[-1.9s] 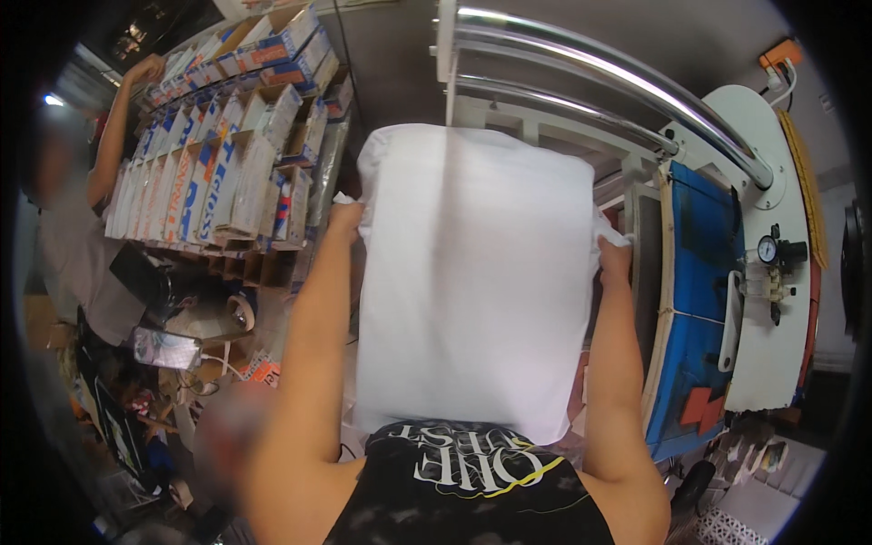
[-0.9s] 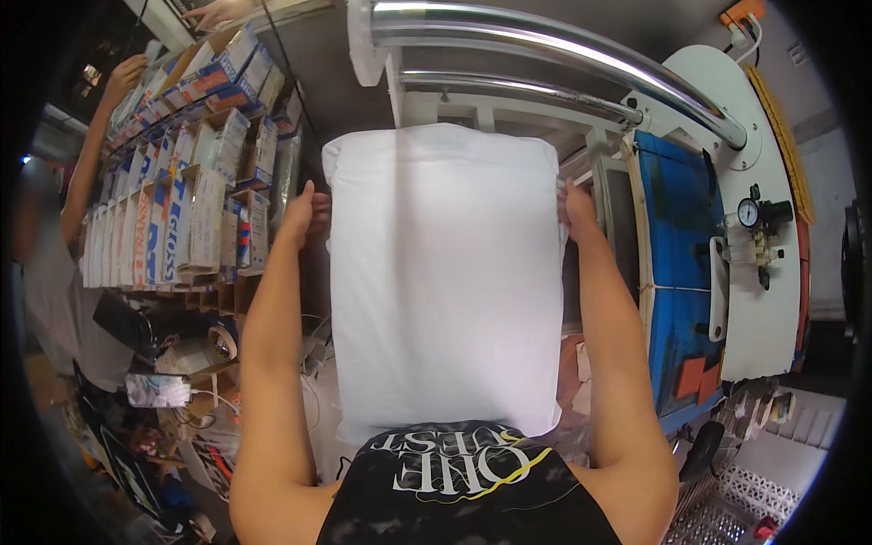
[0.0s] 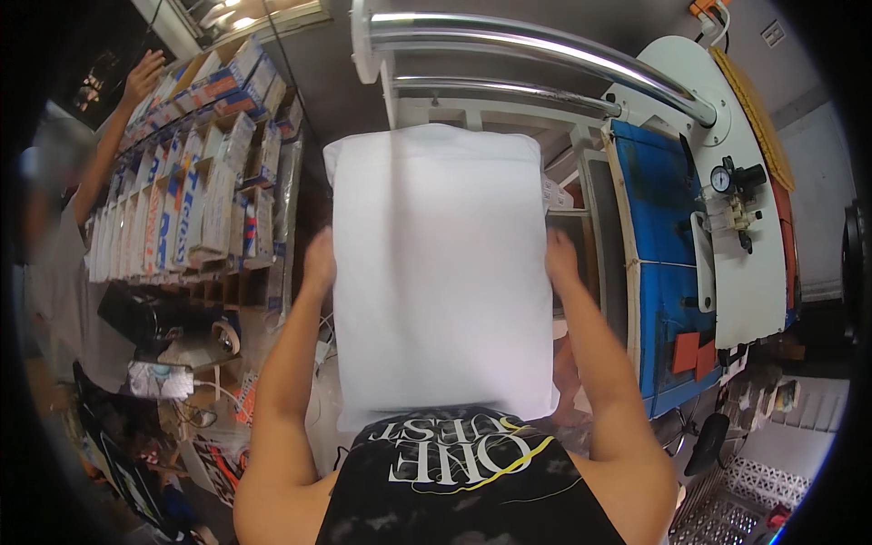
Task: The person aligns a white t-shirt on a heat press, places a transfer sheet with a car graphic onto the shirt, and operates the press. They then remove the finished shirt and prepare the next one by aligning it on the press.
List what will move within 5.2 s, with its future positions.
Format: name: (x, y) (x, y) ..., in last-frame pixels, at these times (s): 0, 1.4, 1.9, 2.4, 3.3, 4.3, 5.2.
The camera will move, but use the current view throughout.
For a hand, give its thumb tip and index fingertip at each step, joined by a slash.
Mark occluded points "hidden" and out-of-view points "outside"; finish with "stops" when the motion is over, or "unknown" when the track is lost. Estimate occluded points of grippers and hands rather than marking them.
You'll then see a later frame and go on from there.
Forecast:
white t-shirt: (441, 272) (414, 340) (402, 357) (395, 363) (410, 381) (482, 405) (482, 405)
orange car graphic transfer sheet: hidden (245, 482) (247, 484) (245, 483) (240, 479) hidden (466, 343)
left hand: (328, 230)/(337, 237) (355, 375)/(358, 376) (276, 438)/(266, 444) (279, 434)/(269, 442) (250, 458)/(255, 459) outside (454, 361)/(453, 330)
right hand: (550, 230)/(549, 237) (562, 353)/(557, 349) (509, 300)/(521, 277) (502, 306)/(514, 284) (491, 314)/(502, 292) unknown

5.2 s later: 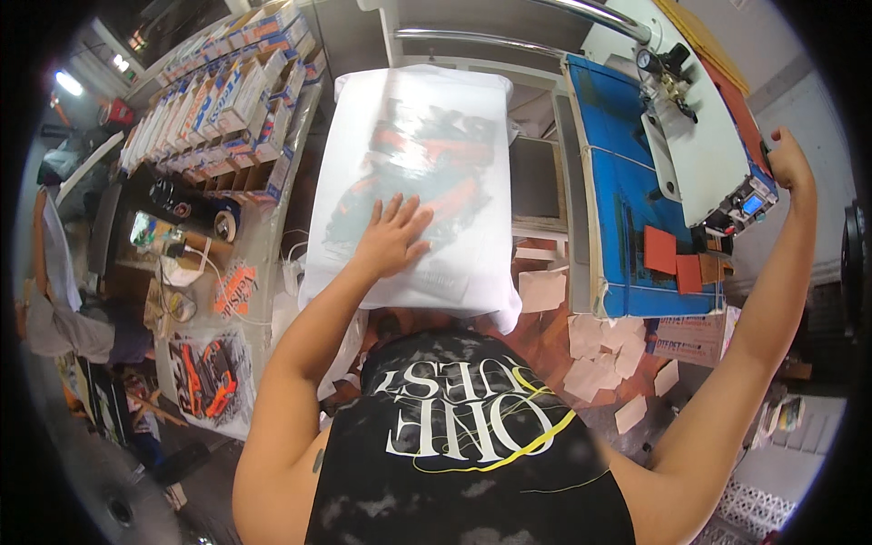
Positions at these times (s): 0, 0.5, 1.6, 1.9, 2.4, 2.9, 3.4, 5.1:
orange car graphic transfer sheet: (420, 184) (394, 175) (397, 177) (398, 187) (393, 203) (397, 205) (395, 212) (383, 238)
black-handled scissors: (767, 155) (512, 294) (466, 303) (470, 274) (478, 252) (477, 256) (487, 255) (479, 228)
left hand: (420, 242)/(423, 212) (441, 271)/(449, 248) (448, 265)/(457, 258) (448, 275)/(458, 265) (451, 284)/(457, 276) (445, 292)/(451, 286) (426, 299)/(430, 293) (401, 335)/(400, 331)
right hand: (773, 151)/(775, 134) (505, 306)/(508, 286) (454, 309)/(460, 303) (463, 280)/(460, 275) (476, 262)/(466, 257) (471, 262)/(466, 263) (482, 262)/(479, 265) (472, 232)/(466, 235)

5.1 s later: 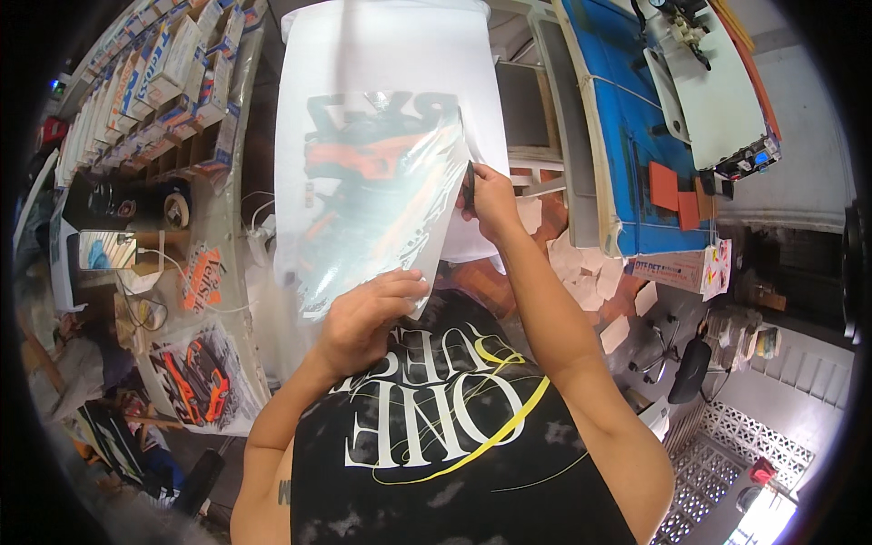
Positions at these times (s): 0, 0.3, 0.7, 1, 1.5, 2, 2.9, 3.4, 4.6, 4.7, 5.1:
orange car graphic transfer sheet: (375, 198) (375, 196) (375, 197) (349, 175) (359, 156) (360, 160) (361, 161) (363, 166) (365, 184) (364, 182) (362, 192)
black-handled scissors: (467, 163) (469, 150) (466, 147) (483, 147) (476, 249) (459, 255) (459, 257) (459, 242) (464, 188) (464, 189) (466, 175)
left hand: (405, 307)/(407, 305) (403, 311)/(408, 309) (399, 280)/(389, 247) (348, 174)/(324, 145) (415, 216)/(423, 197) (424, 220)/(431, 199) (432, 213)/(439, 196) (440, 219)/(450, 206) (443, 238)/(452, 220) (442, 237)/(452, 219) (441, 243)/(452, 229)
right hand: (460, 169)/(452, 172) (464, 157)/(452, 156) (461, 150)/(451, 150) (475, 161)/(474, 154) (469, 274)/(471, 257) (453, 274)/(453, 263) (451, 274)/(454, 265) (453, 254)/(453, 249) (461, 207)/(455, 200) (462, 204)/(455, 198) (463, 184)/(458, 185)

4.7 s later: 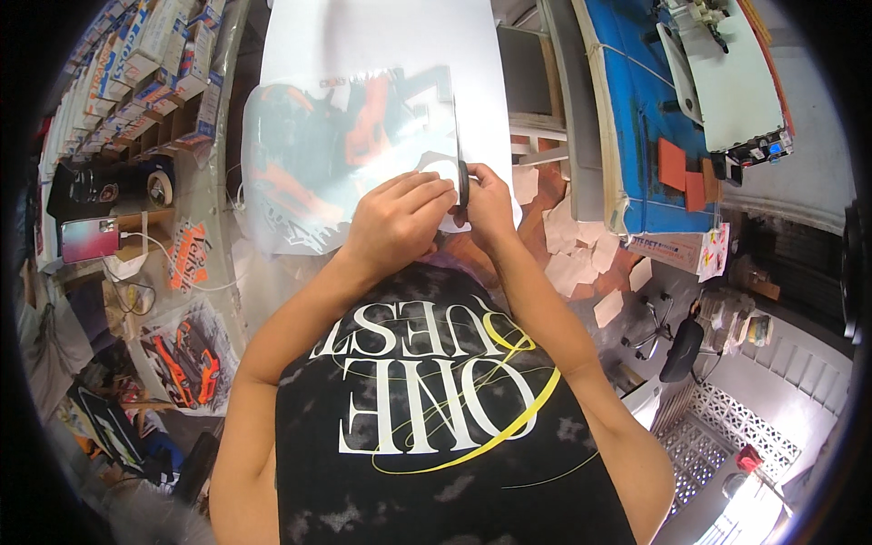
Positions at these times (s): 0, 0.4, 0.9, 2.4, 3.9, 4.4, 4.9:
orange car graphic transfer sheet: (352, 154) (349, 165) (344, 163) (323, 80) (371, 58) (374, 56) (382, 65)
black-handled scissors: (461, 161) (463, 146) (464, 139) hidden hidden hidden hidden
left hand: (437, 213)/(448, 194) (435, 220)/(447, 205) (436, 225)/(421, 179) (406, 39)/(424, 12) (302, 142)/(302, 146) (311, 143)/(305, 113) outside
right hand: (458, 177)/(450, 170) (459, 156)/(454, 157) (455, 141)/(458, 144) (721, 34)/(723, 24) (451, 131)/(460, 120) (445, 147)/(460, 115) (447, 160)/(462, 125)

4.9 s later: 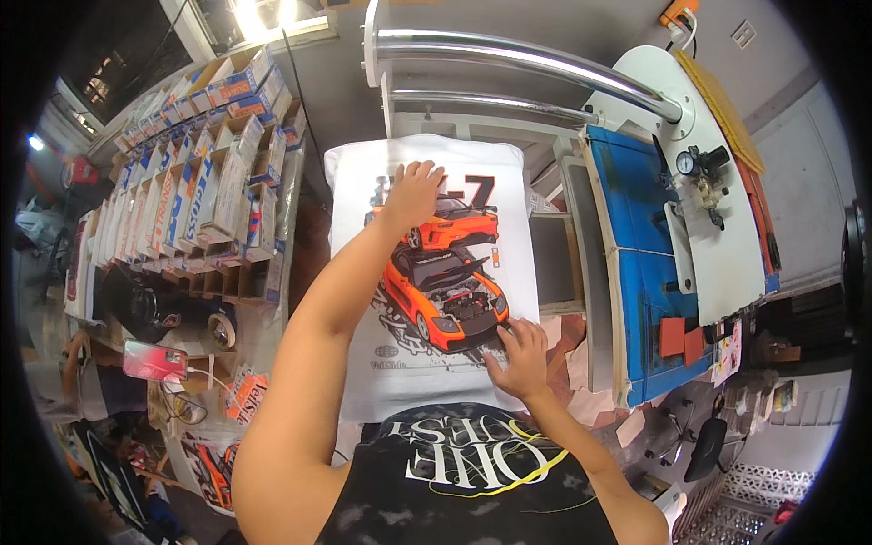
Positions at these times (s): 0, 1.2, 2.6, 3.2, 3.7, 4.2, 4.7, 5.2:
white t-shirt: (433, 272) (433, 272) (433, 272) (433, 272) (433, 272) (435, 289) (433, 295) (430, 300)
left hand: (434, 191)/(439, 176) (384, 345)/(378, 314) (375, 339)/(369, 308) (374, 337)/(370, 305) (372, 334)/(368, 303) (323, 328)/(335, 326) (290, 345)/(294, 340) (296, 346)/(300, 340)
right hand: (489, 357)/(502, 329) (488, 343)/(502, 317) (489, 340)/(502, 316) (490, 338)/(502, 314) (488, 337)/(501, 314) (544, 319)/(528, 322) (571, 333)/(567, 330) (575, 330)/(570, 331)

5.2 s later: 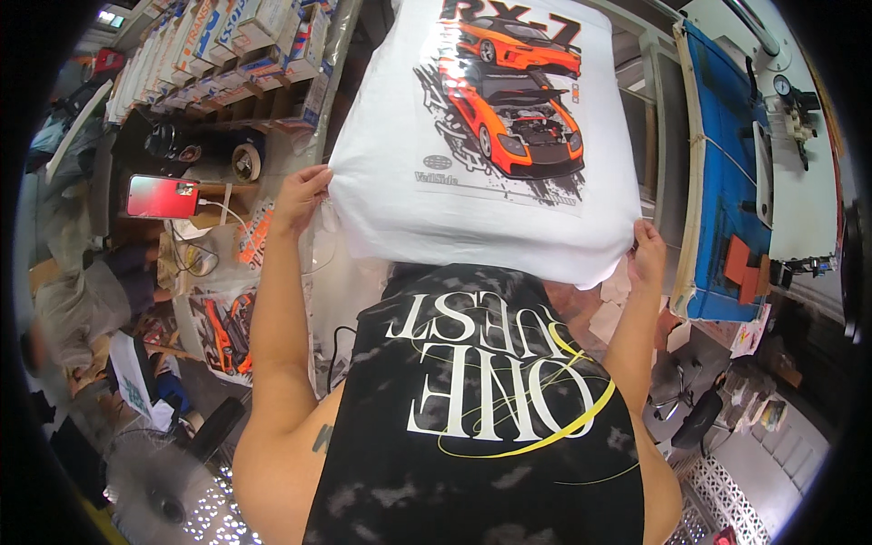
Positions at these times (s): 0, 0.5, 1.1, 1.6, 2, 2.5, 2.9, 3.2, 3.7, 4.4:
left hand: (328, 172)/(334, 168) (423, 179)/(423, 164) (377, 149)/(373, 136) (317, 165)/(326, 162) (314, 167)/(321, 160) (323, 170)/(329, 162) (394, 172)/(398, 151) (423, 175)/(425, 159) (425, 180)/(426, 162) (359, 159)/(371, 159)
right hand: (639, 219)/(633, 220) (566, 212)/(571, 198) (603, 202)/(609, 193) (633, 218)/(630, 218) (637, 221)/(632, 218) (642, 221)/(636, 217) (591, 205)/(602, 192) (559, 201)/(571, 182) (560, 201)/(571, 183) (612, 207)/(604, 204)

